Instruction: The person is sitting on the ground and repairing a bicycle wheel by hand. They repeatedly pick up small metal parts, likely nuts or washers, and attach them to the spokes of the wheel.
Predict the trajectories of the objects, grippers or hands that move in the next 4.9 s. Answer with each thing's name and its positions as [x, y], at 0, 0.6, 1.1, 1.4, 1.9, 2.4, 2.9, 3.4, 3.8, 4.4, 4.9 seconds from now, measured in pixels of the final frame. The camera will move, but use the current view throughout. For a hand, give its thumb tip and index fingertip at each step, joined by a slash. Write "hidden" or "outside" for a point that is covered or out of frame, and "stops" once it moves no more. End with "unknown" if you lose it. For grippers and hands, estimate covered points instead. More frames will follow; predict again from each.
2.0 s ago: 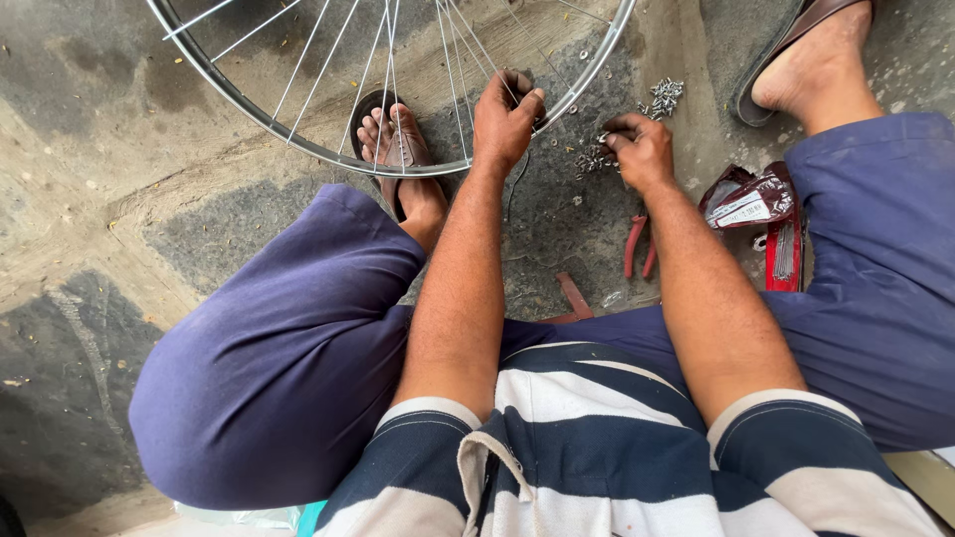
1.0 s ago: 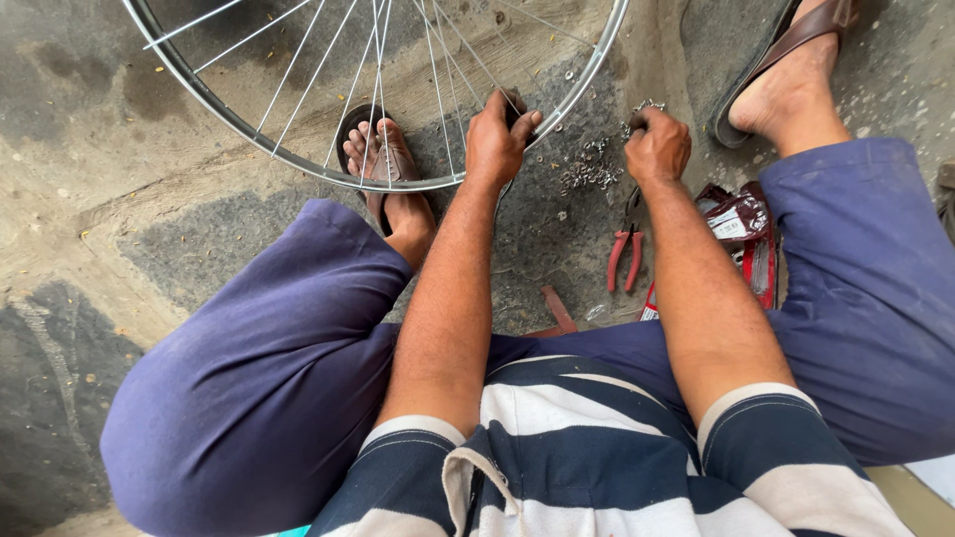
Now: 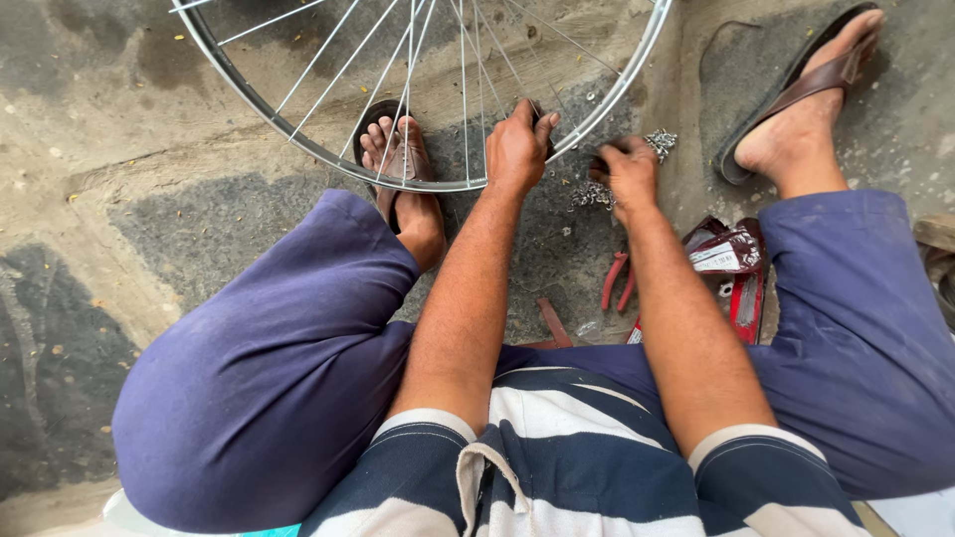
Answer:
silver spoked bicycle wheel: [425, 60] [431, 61] [429, 64] [432, 66] [429, 57] [414, 55] [417, 54] [414, 54] [424, 50] [433, 9] [430, 14]
left hand: [556, 113]/[538, 125] [556, 109]/[538, 122] [554, 111]/[538, 123] [555, 113]/[538, 125] [557, 139]/[538, 120] stops
right hand: [604, 148]/[603, 146] [579, 157]/[579, 150] [556, 154]/[582, 145] [560, 153]/[582, 151] [555, 153]/[559, 143] [636, 165]/[643, 157] [620, 187]/[620, 175] [631, 172]/[634, 160] [633, 170]/[627, 162] [621, 178]/[627, 179] [628, 152]/[631, 151]

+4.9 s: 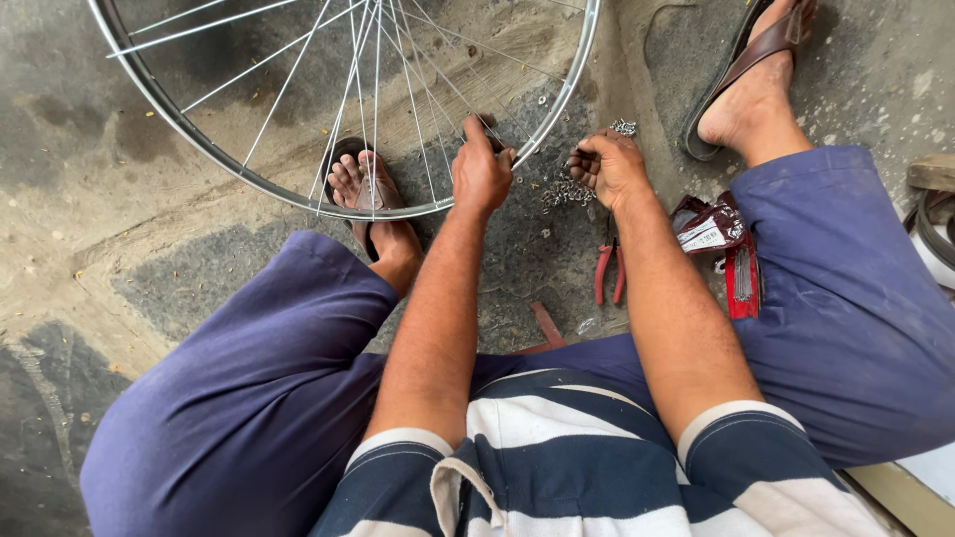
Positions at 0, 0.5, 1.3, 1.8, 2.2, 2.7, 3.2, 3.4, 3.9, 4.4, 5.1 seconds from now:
silver spoked bicycle wheel: [358, 52] [360, 53] [374, 62] [376, 73] [377, 85] [384, 97] [380, 100] [379, 101] [378, 99] [389, 98] [382, 86]
left hand: [512, 149]/[488, 120] [517, 144]/[484, 122] [541, 158]/[542, 154] [537, 164]/[542, 152] [459, 157]/[433, 141] [498, 155]/[480, 147] [505, 143]/[495, 142] stops
right hand: [585, 143]/[588, 142] [570, 142]/[568, 141] [557, 156]/[554, 149] [545, 163]/[544, 155] [537, 170]/[537, 159] [504, 206]/[510, 196] [521, 176]/[534, 174] [516, 175]/[536, 173] [514, 173]/[528, 171] stops

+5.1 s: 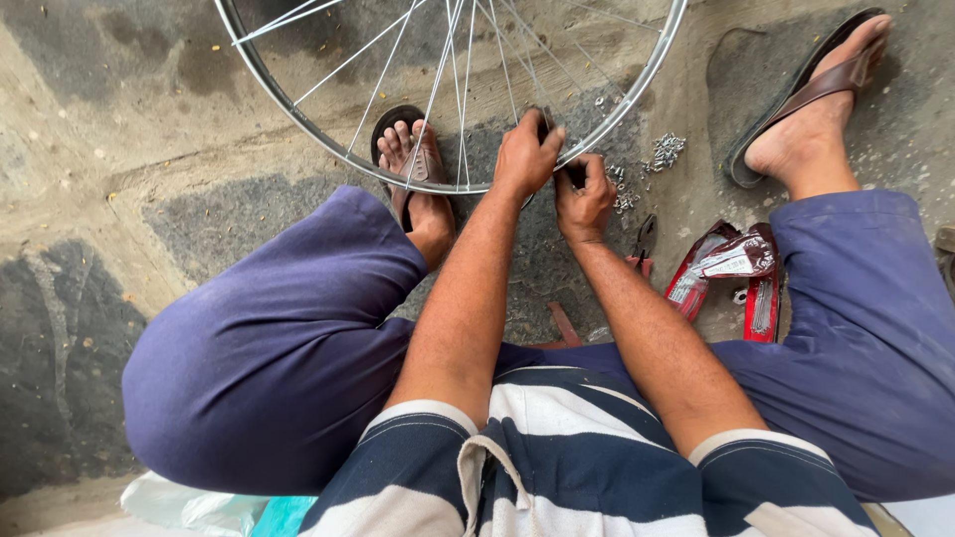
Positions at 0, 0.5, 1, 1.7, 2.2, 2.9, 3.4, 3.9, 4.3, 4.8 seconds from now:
silver spoked bicycle wheel: [454, 54] outside outside outside outside outside [483, 19] [458, 68] [446, 70] [447, 68]
left hand: [562, 130]/[548, 127] [559, 155]/[541, 131] [553, 149]/[530, 134] [552, 142]/[535, 130] [489, 64]/[453, 60] outside [532, 120]/[529, 123] [557, 144]/[531, 115] [576, 153]/[561, 151] [583, 153]/[570, 148]
right hand: [560, 165]/[573, 166] [561, 167]/[575, 161] [571, 165]/[582, 156] [569, 158]/[603, 136] [604, 92]/[642, 66] [538, 165]/[551, 142] [511, 212]/[532, 165] [642, 158]/[647, 152] [630, 194]/[628, 187] [633, 185]/[636, 178]

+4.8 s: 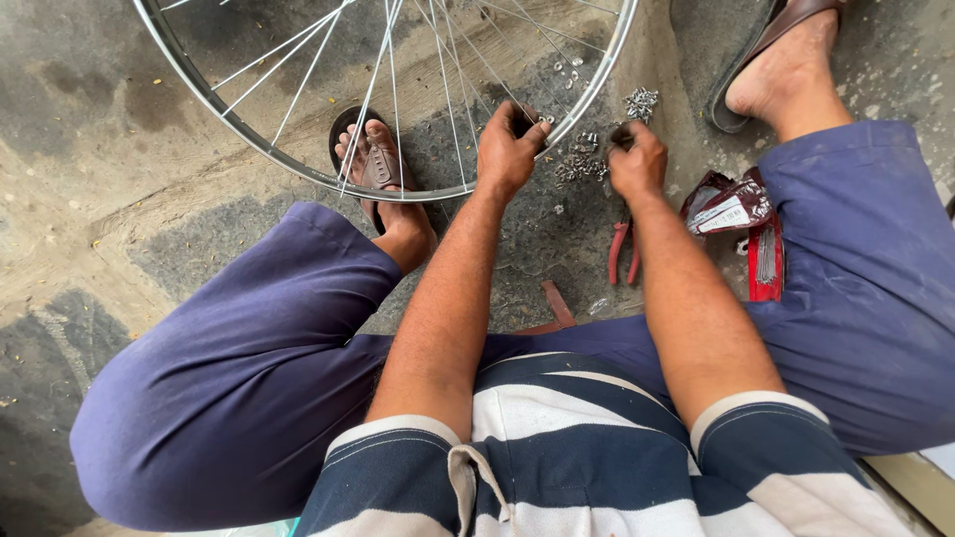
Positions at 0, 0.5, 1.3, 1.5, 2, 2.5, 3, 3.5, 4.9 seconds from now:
small metal spoke nipple: hidden hidden [581, 118] [557, 122] [550, 127] [557, 133] hidden hidden hidden
left hand: [547, 125]/[533, 122] [548, 125]/[533, 118] [553, 126]/[550, 114] [554, 126]/[554, 114] [545, 124]/[542, 112] [542, 124]/[534, 115] [538, 117]/[523, 117] [541, 125]/[526, 115] [540, 133]/[513, 104]
right hand: [612, 148]/[614, 139] [606, 138]/[600, 131] [594, 107]/[593, 106] [565, 113]/[563, 112] [557, 127]/[554, 117] [560, 137]/[559, 125] [552, 150]/[573, 139] [548, 144]/[554, 140] [603, 147]/[601, 143]

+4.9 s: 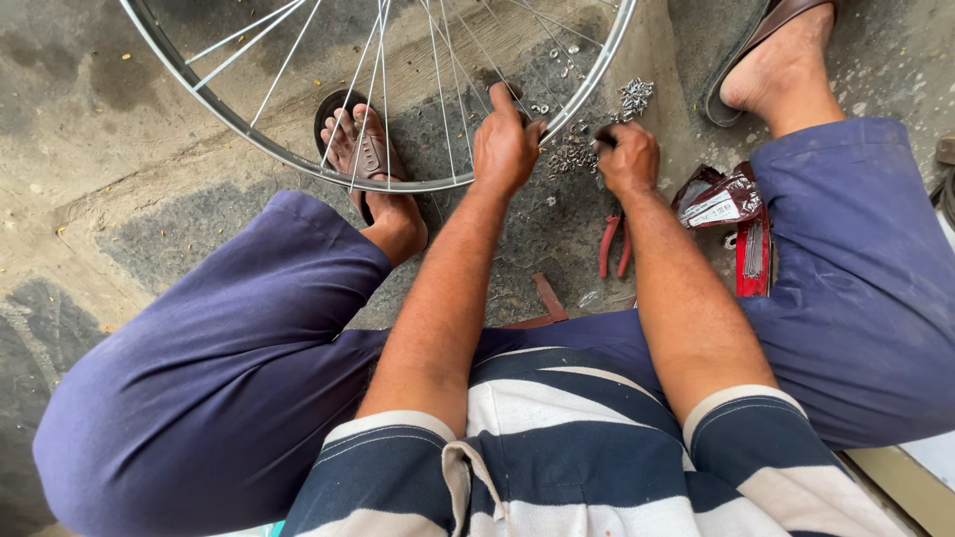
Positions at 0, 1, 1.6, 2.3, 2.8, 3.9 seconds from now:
silver spoked bicycle wheel: [380, 60] outside outside outside outside outside
left hand: [539, 126]/[514, 95] [552, 122]/[508, 90] [550, 122]/[551, 113] [554, 126]/[541, 118] [537, 117]/[539, 113] [539, 120]/[517, 90]
right hand: [601, 142]/[600, 138] [580, 133]/[588, 124] [558, 129]/[561, 115] [557, 124]/[561, 109] [544, 129]/[546, 114] [593, 123]/[591, 113]

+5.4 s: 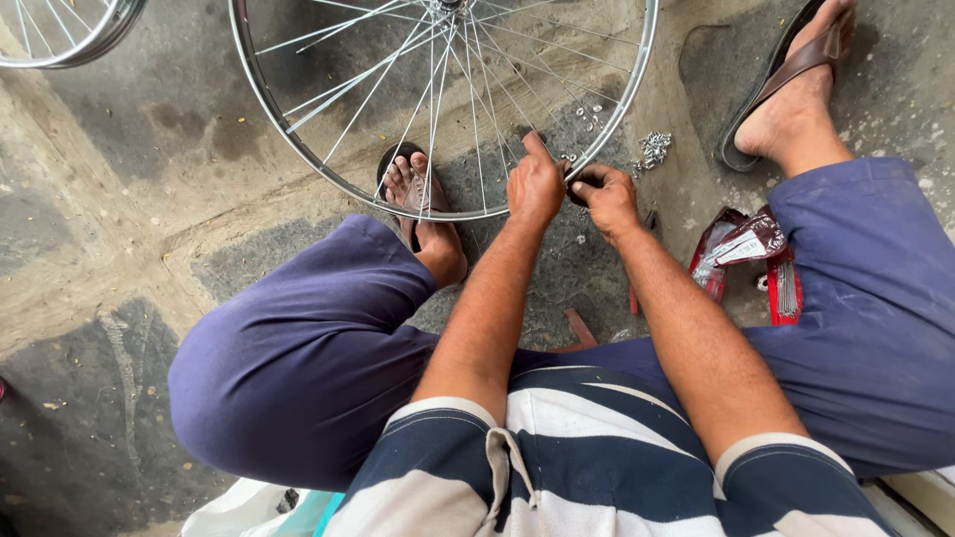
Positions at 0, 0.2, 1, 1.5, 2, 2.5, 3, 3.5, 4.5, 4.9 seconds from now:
silver spoked bicycle wheel: [448, 33] [448, 39] [446, 62] [469, 74] [435, 83] [438, 91] stops
left hand: [566, 159]/[536, 137] [557, 150]/[533, 142] [563, 162]/[545, 170] [531, 174]/[517, 168] [559, 138]/[547, 137] [559, 138]/[549, 138] [561, 152]/[547, 140] stops
right hand: [575, 183]/[571, 175] [576, 181]/[572, 174] [572, 182]/[568, 174] [587, 166]/[585, 158] [572, 177]/[578, 166] [568, 169]/[587, 161] [577, 171]/[586, 163] [605, 186]/[607, 180] [623, 173]/[623, 165] [620, 172]/[619, 164]

